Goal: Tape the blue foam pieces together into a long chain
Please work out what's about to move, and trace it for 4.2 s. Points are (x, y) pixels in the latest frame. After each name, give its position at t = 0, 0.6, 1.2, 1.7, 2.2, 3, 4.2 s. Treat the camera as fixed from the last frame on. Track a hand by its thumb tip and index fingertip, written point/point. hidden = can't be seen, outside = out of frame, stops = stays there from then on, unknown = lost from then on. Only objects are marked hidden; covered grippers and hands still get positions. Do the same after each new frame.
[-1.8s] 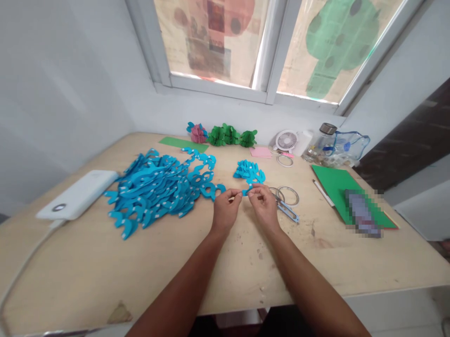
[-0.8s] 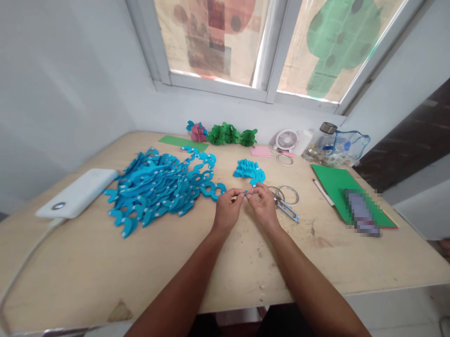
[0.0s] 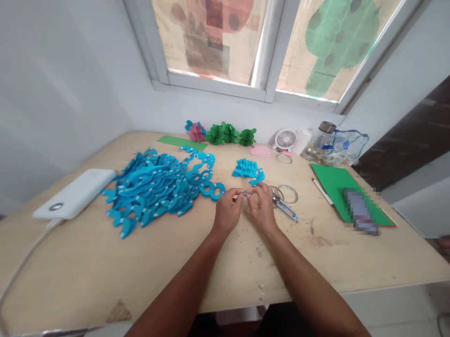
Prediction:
curved blue foam piece: (245, 194) (245, 194) (246, 195) (244, 193) (246, 189) (236, 184) (234, 189)
right hand: (249, 195)/(247, 195) (249, 195)/(247, 195) (249, 198)/(245, 196) (248, 201)/(241, 194) (252, 191)/(251, 186) (242, 200)/(243, 201) (250, 195)/(248, 196)

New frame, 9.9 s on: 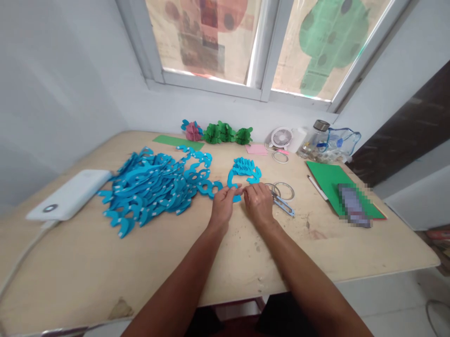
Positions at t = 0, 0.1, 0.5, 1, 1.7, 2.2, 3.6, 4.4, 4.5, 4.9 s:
left hand: (237, 188)/(242, 187) (238, 189)/(242, 188) (235, 190)/(239, 188) (228, 184)/(233, 183) (238, 191)/(237, 187) (243, 193)/(240, 195) (242, 189)/(239, 196) (244, 190)/(239, 192) stops
right hand: (247, 191)/(245, 194) (247, 191)/(246, 195) (245, 198)/(244, 200) (240, 203)/(241, 205) (243, 193)/(244, 196) stops

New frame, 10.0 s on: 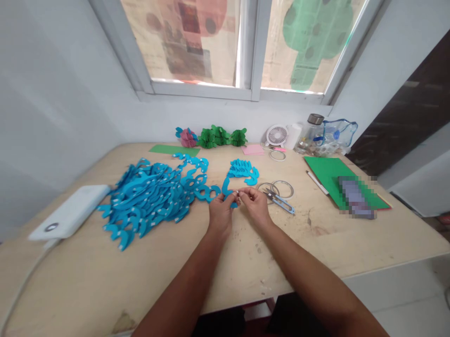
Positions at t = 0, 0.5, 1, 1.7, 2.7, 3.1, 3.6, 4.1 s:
curved blue foam piece: (228, 193) (230, 192) (229, 192) (235, 213) (230, 220) (234, 212) (238, 206) (239, 204)
left hand: (239, 192)/(233, 195) (240, 194)/(237, 194) (239, 193)/(237, 193) (235, 192)/(239, 188) (227, 184)/(241, 190) (233, 186)/(244, 187) (241, 193)/(247, 191) (241, 193)/(247, 190)
right hand: (239, 194)/(237, 194) (242, 194)/(241, 197) (241, 194)/(242, 198) (247, 188)/(246, 190) (230, 202)/(232, 204) (237, 193)/(239, 197) (246, 187)/(247, 190) (248, 186)/(250, 189)

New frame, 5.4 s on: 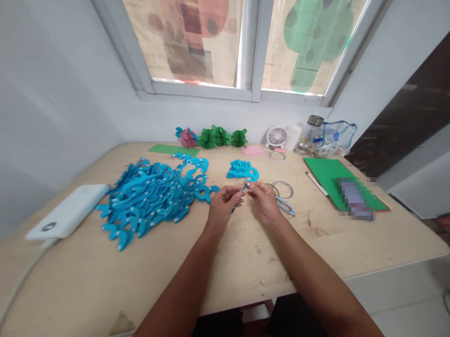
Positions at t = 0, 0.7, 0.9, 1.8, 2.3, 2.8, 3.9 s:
curved blue foam piece: (239, 197) (244, 192) (244, 192) (242, 200) (239, 195) (232, 194) (238, 207)
left hand: (244, 195)/(241, 191) (246, 195)/(245, 192) (246, 195)/(245, 192) (246, 196)/(242, 189) (243, 194)/(241, 188) (236, 192)/(235, 189) (238, 193)/(239, 193)
right hand: (250, 186)/(249, 187) (247, 186)/(247, 188) (248, 186)/(247, 188) (248, 186)/(248, 188) (245, 188)/(245, 190) (240, 193)/(239, 194) (241, 193)/(241, 196)

